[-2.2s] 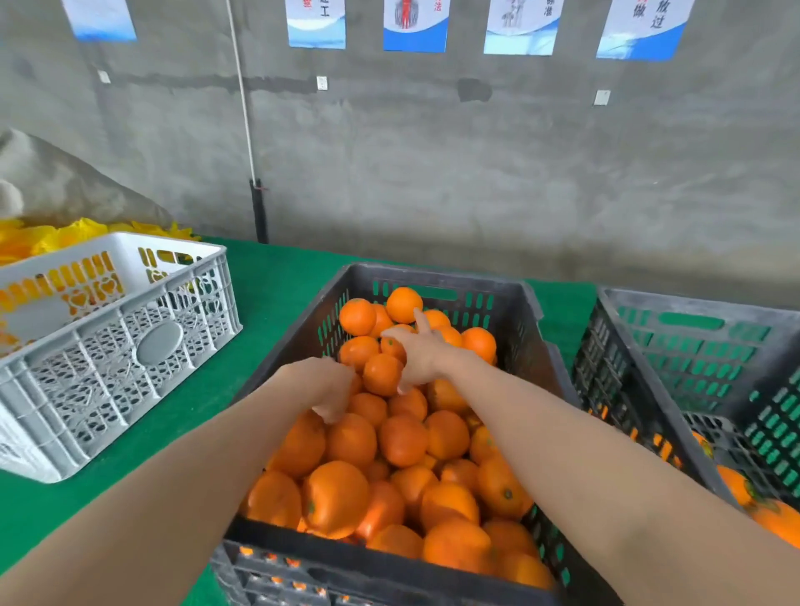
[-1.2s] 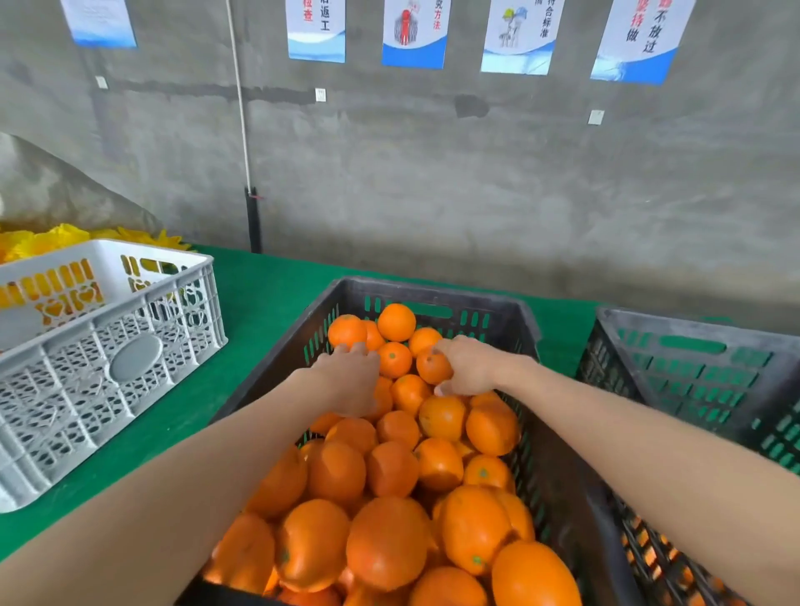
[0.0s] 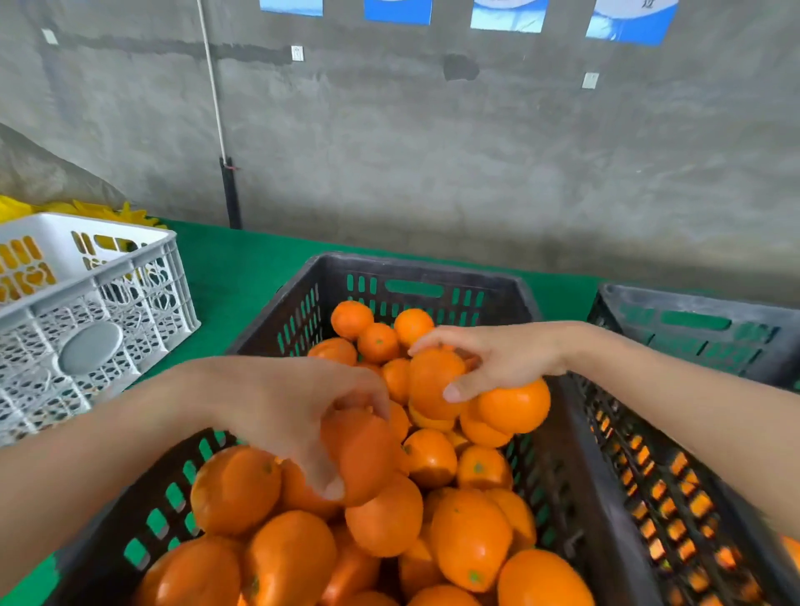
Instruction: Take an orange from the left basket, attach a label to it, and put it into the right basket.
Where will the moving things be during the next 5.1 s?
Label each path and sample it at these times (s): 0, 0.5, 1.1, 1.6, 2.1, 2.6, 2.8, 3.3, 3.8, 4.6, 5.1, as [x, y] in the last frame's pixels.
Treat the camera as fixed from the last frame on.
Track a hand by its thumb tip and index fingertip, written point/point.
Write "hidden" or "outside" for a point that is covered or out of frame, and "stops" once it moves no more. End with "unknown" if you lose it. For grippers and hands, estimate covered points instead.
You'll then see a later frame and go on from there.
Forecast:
orange: [514, 405] [542, 439] outside outside outside outside outside outside outside [749, 499] [675, 478]
right hand: [436, 396]/[404, 351] [490, 379]/[477, 421] outside outside outside outside outside outside outside outside/[749, 476] [752, 438]/[730, 391]

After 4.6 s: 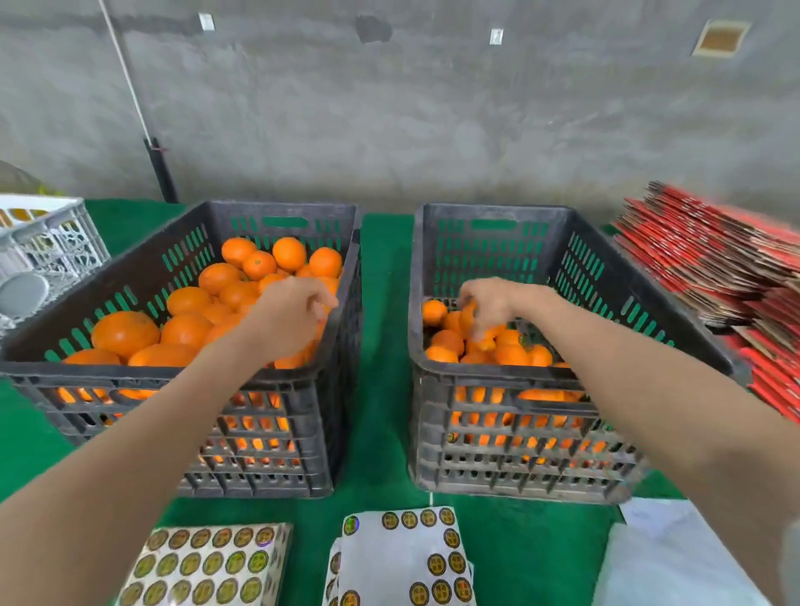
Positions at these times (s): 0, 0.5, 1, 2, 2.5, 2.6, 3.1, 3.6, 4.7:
orange: [479, 321] [457, 326] [457, 326] [457, 326] [457, 326] [457, 326] [457, 326] [457, 326] hidden
orange: hidden hidden [280, 302] [355, 532] [355, 545] [353, 545] [354, 533] [361, 532] [517, 337]
partly used sticker sheet: [400, 560] [400, 560] [400, 560] [393, 585] [404, 592] [400, 597] [399, 583] stops
round holographic label: hidden hidden hidden hidden [359, 602] [360, 594] [369, 546] [364, 551] hidden
left hand: [302, 303]/[327, 301] [297, 304]/[317, 295] [308, 311]/[294, 298] [364, 523]/[355, 515] [373, 525]/[358, 531] [375, 535]/[357, 539] [361, 510]/[378, 506] [367, 509]/[378, 499] [480, 333]/[483, 326]
right hand: [474, 338]/[465, 302] [419, 261]/[414, 238] [366, 405]/[354, 401] [368, 565]/[374, 568] [359, 600]/[361, 605] [369, 591]/[369, 600] [369, 532]/[369, 548] [352, 548]/[384, 481] [520, 337]/[511, 309]

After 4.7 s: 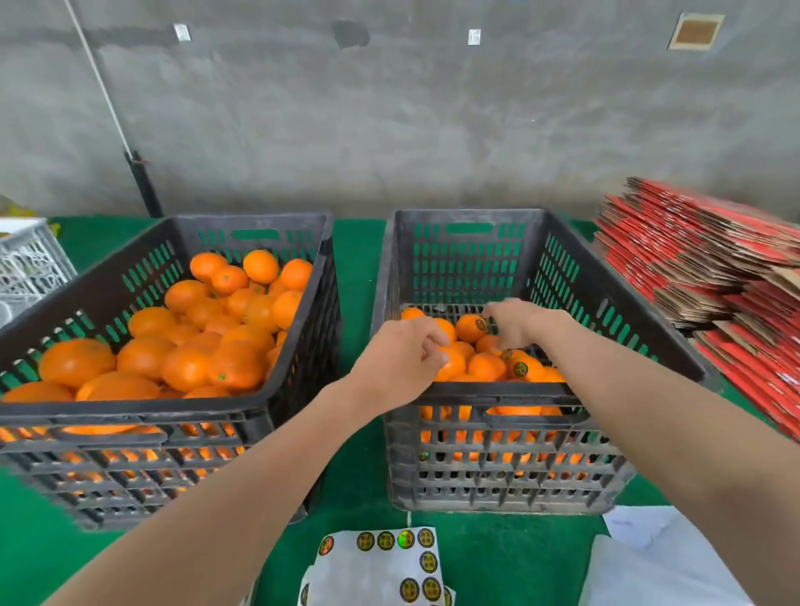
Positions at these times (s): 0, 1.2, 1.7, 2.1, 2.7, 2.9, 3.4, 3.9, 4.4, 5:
orange: [238, 366] [247, 495] [299, 592] [292, 593] outside outside [306, 605] [329, 570] [507, 331] hidden
partly used sticker sheet: [375, 570] outside [383, 601] outside outside outside stops
round holographic label: hidden hidden hidden hidden outside outside [326, 605] [347, 568] [501, 328] hidden
left hand: [444, 347]/[448, 339] [274, 523]/[294, 429] [296, 575]/[298, 554] [300, 569]/[309, 569] [330, 594]/[317, 584] outside/[310, 590] [314, 572]/[339, 555] [335, 490]/[378, 491] [429, 340]/[440, 336] [408, 338]/[423, 324]
right hand: [494, 345]/[485, 315] [351, 539]/[355, 503] [362, 519]/[345, 499] outside outside outside [315, 602]/outside outside/[314, 496] [517, 356]/[492, 313] [442, 363]/[430, 372]

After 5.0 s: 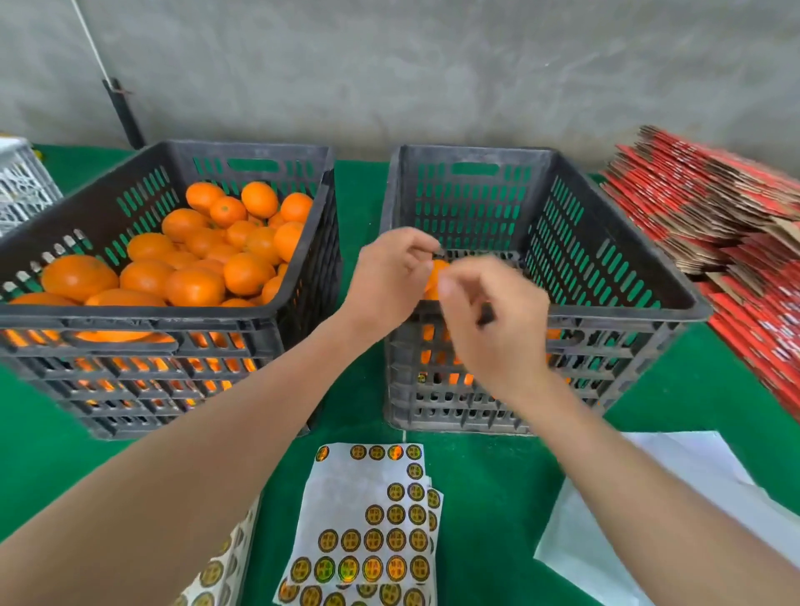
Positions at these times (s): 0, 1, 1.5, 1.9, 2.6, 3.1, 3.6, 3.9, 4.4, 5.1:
orange: [196, 287] [196, 287] [196, 287] [196, 287] [207, 267] [218, 243] [312, 377] [335, 417] [355, 434] [510, 281]
partly used sticker sheet: [360, 515] [363, 487] [360, 501] [377, 494] stops
round holographic label: hidden [336, 529] [328, 540] [288, 365] [251, 238] [225, 150] [354, 315] [352, 428] [366, 445] [504, 272]
left hand: [414, 260]/[430, 247] [326, 496]/[322, 499] [319, 493]/[325, 503] [310, 429]/[302, 408] [155, 258]/[157, 227] [124, 232]/[140, 217] [318, 381]/[331, 353] [331, 412]/[356, 399] [349, 439]/[375, 404] [413, 269]/[432, 261]
right hand: [450, 274]/[438, 284] [336, 497]/[334, 491] [335, 539]/[337, 548] [299, 368]/[293, 365] [190, 302]/[195, 294] [220, 282]/[239, 160] [340, 362]/[356, 318] [354, 412]/[352, 429] [358, 429]/[395, 372] [523, 294]/[497, 266]

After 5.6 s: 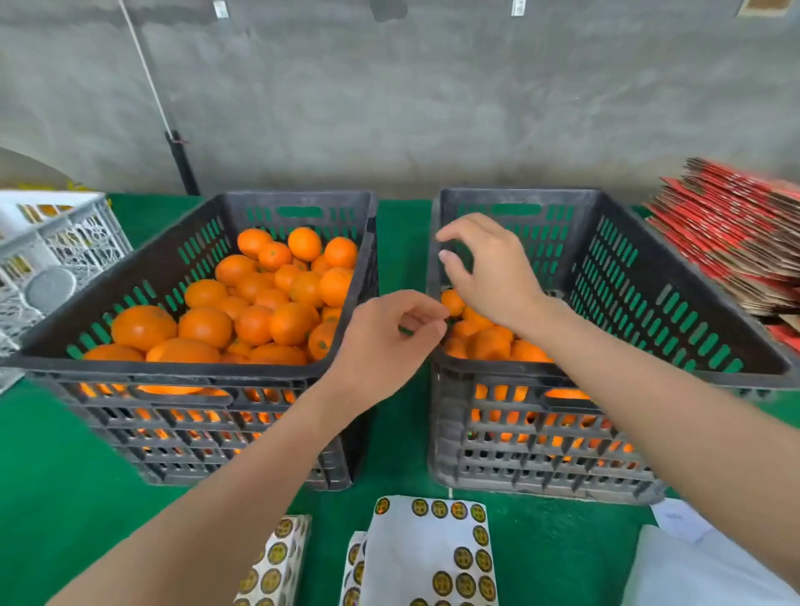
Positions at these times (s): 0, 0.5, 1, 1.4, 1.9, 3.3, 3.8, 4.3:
orange: [294, 322] [281, 332] [263, 303] [337, 485] [338, 542] [371, 561] [364, 575] [371, 550]
partly used sticker sheet: [428, 552] [428, 552] [428, 552] [428, 552] [421, 568] [418, 580] [404, 577] [412, 562]
round holographic label: hidden hidden hidden hidden hidden outside [413, 585] [419, 560]
left hand: [435, 320]/[448, 315] [222, 322]/[246, 298] [275, 342]/[237, 253] [369, 528]/[344, 439] [334, 541]/[329, 527] [377, 548]/[371, 538] [389, 573]/[364, 559] [394, 594]/[385, 506]
right hand: [448, 253]/[443, 237] [291, 347]/[282, 322] [247, 264]/[263, 286] [390, 467]/[387, 504] [403, 487]/[395, 465] outside [420, 589]/[409, 595] [420, 551]/[419, 568]

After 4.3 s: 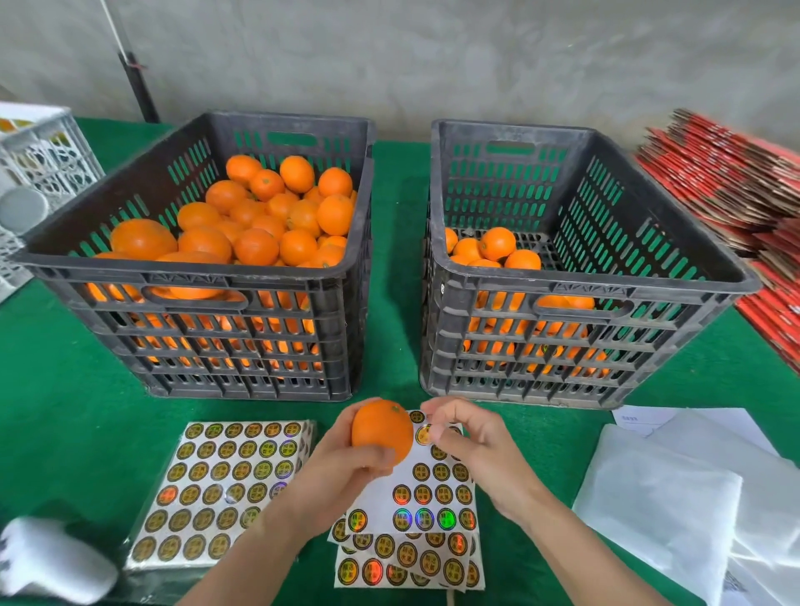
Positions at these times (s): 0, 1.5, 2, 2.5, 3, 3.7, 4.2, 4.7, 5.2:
orange: [381, 431] [558, 227] [519, 234] stops
orange: [256, 247] [256, 247] [256, 247] [269, 240] [283, 232] [376, 400] [370, 420] [358, 425] [367, 421]
partly used sticker sheet: [412, 485] [412, 485] [412, 485] [412, 485] [412, 485] [411, 488] [409, 470] [404, 463] [404, 456]
round holographic label: [425, 435] [563, 216] hidden hidden hidden hidden hidden hidden hidden
left hand: [404, 459]/[391, 401] [501, 234]/[494, 245] [511, 244]/[504, 241] [300, 245]/[290, 243] [303, 220]/[284, 200] [404, 407]/[387, 389] [387, 417]/[391, 415] [358, 405]/[371, 416] [379, 410]/[386, 417]
right hand: [424, 430]/[426, 438] [566, 250]/[547, 207] [530, 244]/[521, 221] [324, 224]/[311, 201] [359, 257]/[347, 239] [409, 412]/[401, 417] [417, 415]/[414, 412] [403, 474]/[401, 473] [395, 461]/[405, 437]

